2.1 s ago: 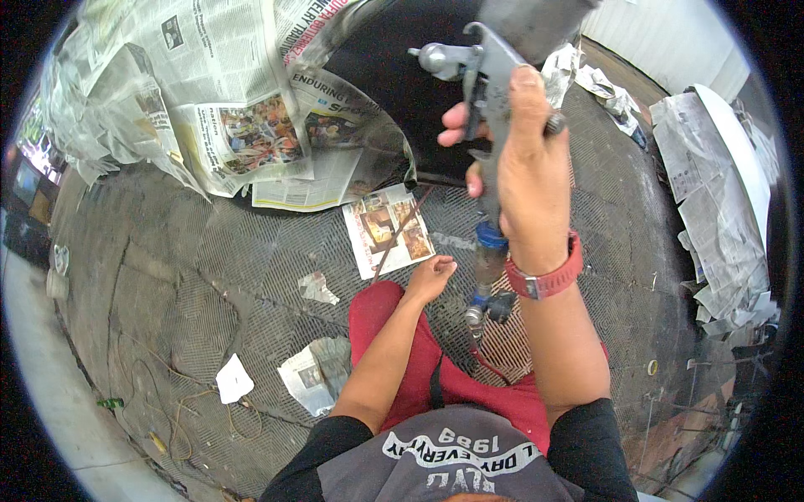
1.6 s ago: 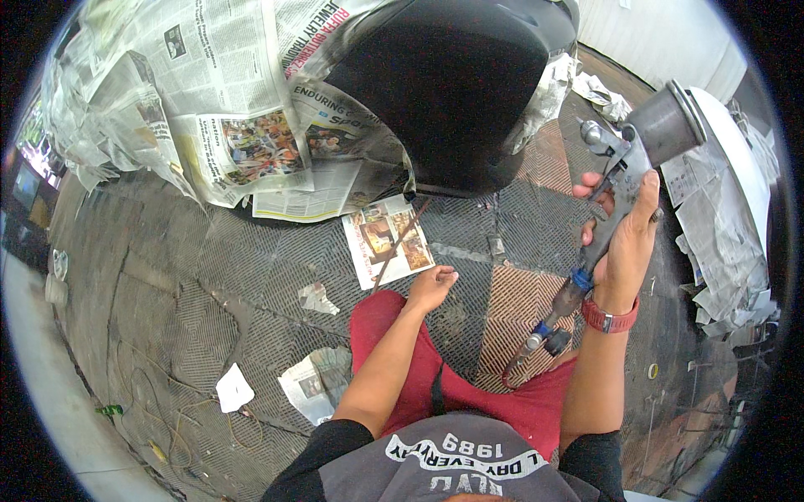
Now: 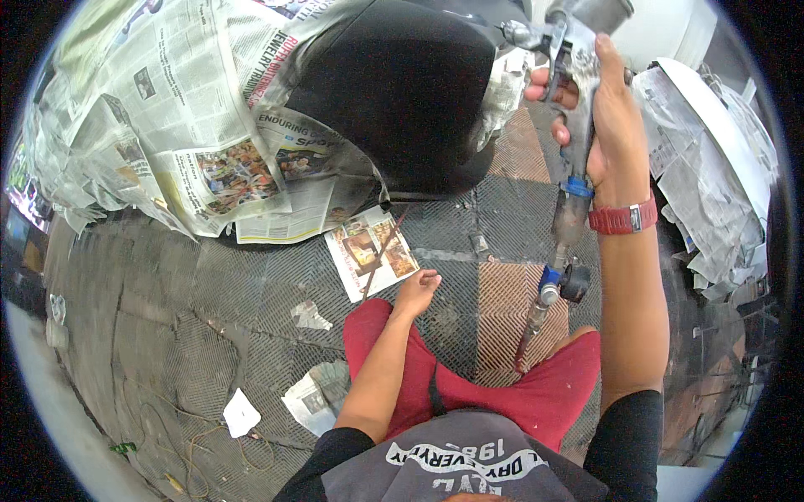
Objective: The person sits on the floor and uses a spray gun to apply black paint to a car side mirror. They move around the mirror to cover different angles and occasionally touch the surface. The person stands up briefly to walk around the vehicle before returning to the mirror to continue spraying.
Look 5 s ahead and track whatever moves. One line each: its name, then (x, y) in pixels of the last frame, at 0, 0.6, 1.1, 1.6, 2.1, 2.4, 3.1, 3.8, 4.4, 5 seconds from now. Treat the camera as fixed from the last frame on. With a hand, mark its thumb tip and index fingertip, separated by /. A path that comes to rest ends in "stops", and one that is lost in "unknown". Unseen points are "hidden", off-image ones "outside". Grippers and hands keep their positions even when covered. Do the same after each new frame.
silver spray gun with paint cup: (580, 65) (597, 125) (584, 138) (495, 162) (545, 192) (483, 206) (499, 226) (462, 249) (483, 240) (452, 240)
red air hose: (520, 359) (520, 356) (527, 354) (512, 352) (513, 362) (501, 364) (489, 377) (455, 378) (453, 373) (444, 365)
left hand: (441, 278)/(435, 273) (439, 276)/(433, 271) (434, 280)/(428, 274) (437, 281)/(429, 276) (435, 282)/(428, 277) (438, 285)/(431, 278) (437, 289)/(429, 280) (391, 284)/(384, 271) (399, 299)/(391, 285) (423, 315)/(414, 297)
right hand: (599, 27)/(546, 45) (624, 114)/(578, 114) (611, 125)/(564, 129) (514, 166)/(474, 165) (552, 203)/(526, 202) (492, 214)/(471, 212) (495, 235)/(487, 230) (456, 258)/(447, 253) (483, 243)/(464, 245) (459, 241)/(436, 247)

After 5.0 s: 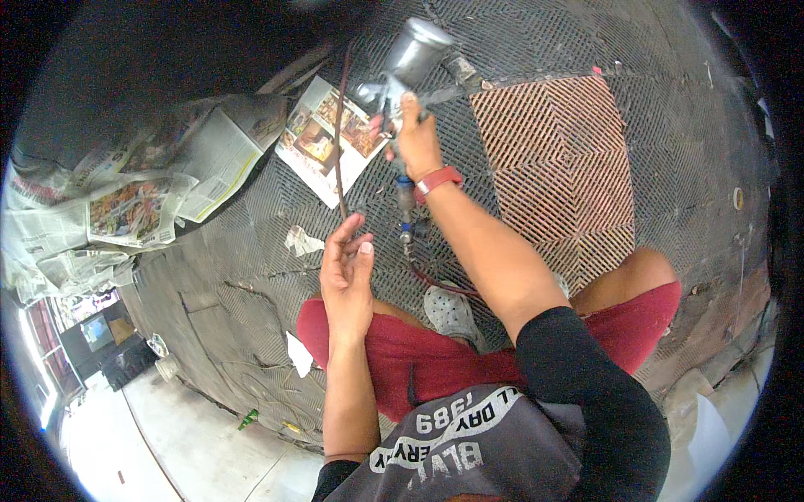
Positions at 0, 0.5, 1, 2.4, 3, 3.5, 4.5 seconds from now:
silver spray gun with paint cup: (396, 95) (484, 30) (385, 75) outside outside outside outside
red air hose: (442, 284) (536, 266) (532, 303) (550, 332) (587, 268) (639, 230) (610, 126)
left hand: (368, 245)/(353, 218) (384, 214)/(372, 190) (399, 200)/(391, 178) (398, 198)/(390, 177) (392, 328)/(369, 291) (486, 320)/(395, 265) (478, 276)/(429, 233)
right hand: (404, 93)/(378, 114) (497, 24)/(465, 44) (398, 76)/(378, 105) outside outside outside outside

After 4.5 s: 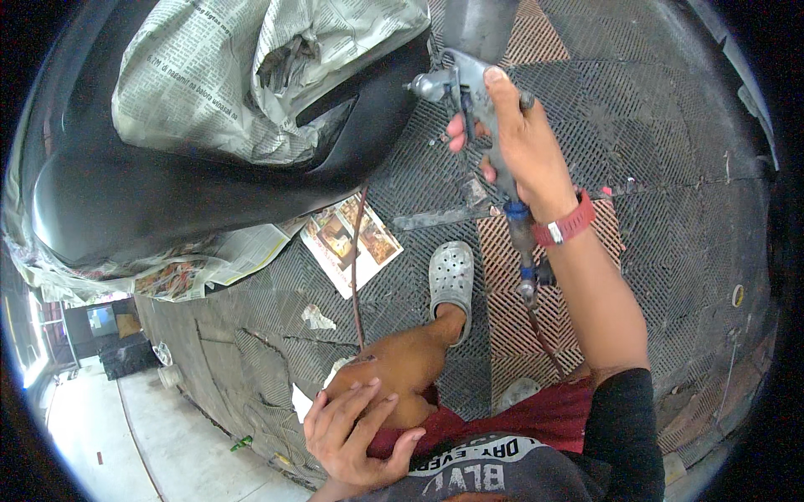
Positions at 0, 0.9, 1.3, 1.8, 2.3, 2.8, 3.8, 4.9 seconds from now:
silver spray gun with paint cup: (475, 88) (494, 116) (498, 132) (481, 177) (458, 178) (486, 139) (374, 264) (333, 181)
red air hose: (548, 349) (582, 336) (585, 342) (537, 336) (509, 330) (507, 296) hidden (497, 485)
left hand: (420, 429)/(392, 403) (424, 431)/(395, 408) (428, 437)/(396, 414) (416, 439)/(385, 415) (397, 439)/(367, 414) (376, 441)/(350, 417) (413, 444)/(385, 423) (424, 416)/(396, 389)
right hand: (489, 69)/(457, 98) (511, 110)/(480, 128) (515, 125)/(484, 145) (492, 182)/(465, 185) (468, 179)/(444, 189) (505, 79)/(475, 89) (385, 297)/(380, 265) (366, 128)/(304, 187)

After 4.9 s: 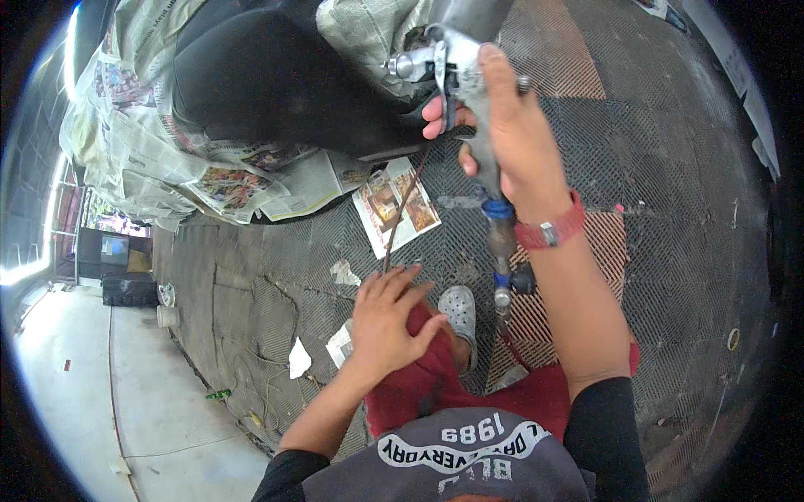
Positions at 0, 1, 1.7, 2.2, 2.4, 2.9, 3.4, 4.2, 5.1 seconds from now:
silver spray gun with paint cup: (462, 69) (389, 47) (166, 39) (133, 20) (98, 81) outside outside hidden hidden
red air hose: (513, 348) outside (74, 430) hidden hidden hidden hidden hidden hidden
left hand: (443, 319)/(426, 286) (335, 424)/(338, 414) (270, 384)/(281, 383) (254, 372)/(264, 370) (254, 370)/(264, 368) (256, 369)/(266, 368) (267, 376)/(277, 369) (469, 308)/(448, 305) unknown
right hand: (487, 45)/(439, 78) (372, 45)/(373, 102) (134, 45)/(174, 92) (107, 16)/(146, 69) (76, 77)/(115, 101) outside unknown

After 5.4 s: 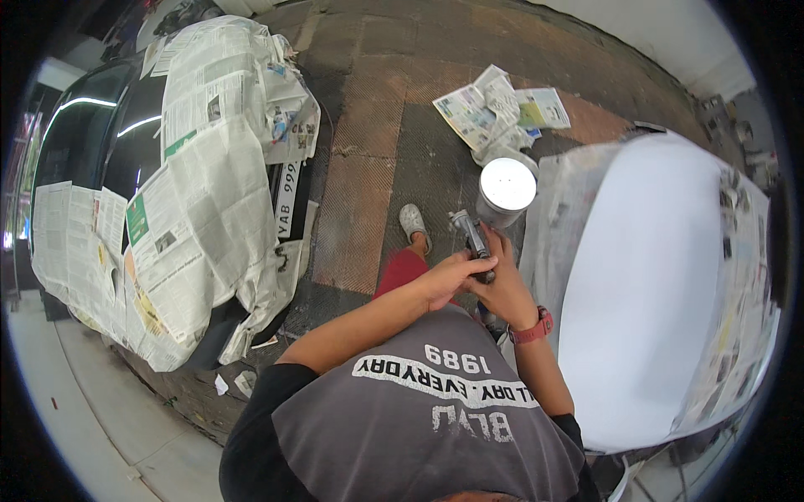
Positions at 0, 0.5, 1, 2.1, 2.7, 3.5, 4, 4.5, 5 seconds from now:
silver spray gun with paint cup: (477, 236) (419, 17) outside outside outside outside (289, 19) stops
red air hose: hidden (516, 186) (549, 107) outside (296, 7) stops
left hand: (492, 253)/(495, 258) (434, 14)/(443, 29) outside outside outside outside (315, 39)/(299, 43) (279, 49)/(261, 42) (280, 61)/(262, 59)
right hand: (461, 285)/(486, 222) (505, 181)/(514, 172) (516, 84)/(520, 96) outside outside outside/(290, 2) (289, 13)/(286, 25) (285, 12)/(281, 28) (284, 11)/(279, 25)

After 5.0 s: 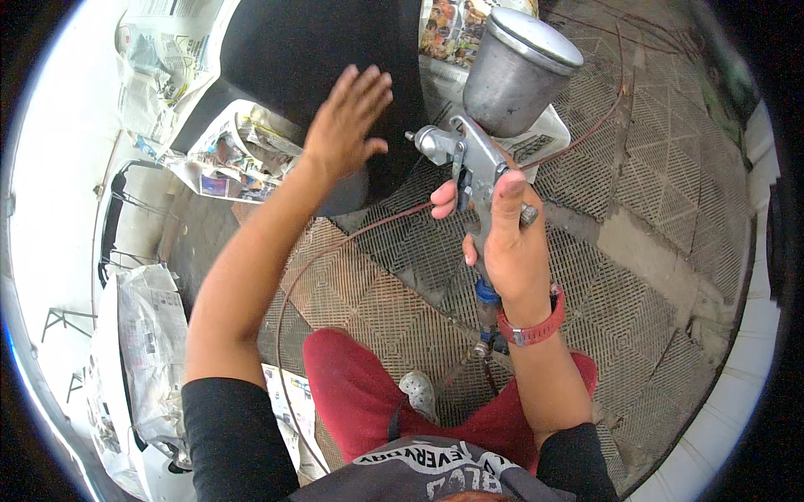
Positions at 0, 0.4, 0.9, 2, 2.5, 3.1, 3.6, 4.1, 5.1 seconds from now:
silver spray gun with paint cup: (481, 161) (512, 156) (522, 153) (504, 175) (496, 181) (508, 187) (521, 199) (531, 196) (518, 205)
left hand: (381, 144)/(388, 88) (405, 70)/(403, 12) (402, 12)/outside (336, 66)/(335, 4) (385, 187)/(379, 126) (411, 160)/(365, 131) (423, 156)/(435, 116) (417, 176)/(435, 140) (403, 187)/(418, 145)
right hand: (515, 164)/(466, 133) (548, 162)/(495, 126) (560, 172)/(500, 123) (526, 175)/(480, 146) (519, 171)/(470, 149) (532, 178)/(485, 177) (534, 186)/(497, 195) (551, 181)/(509, 187) (529, 193)/(496, 212)

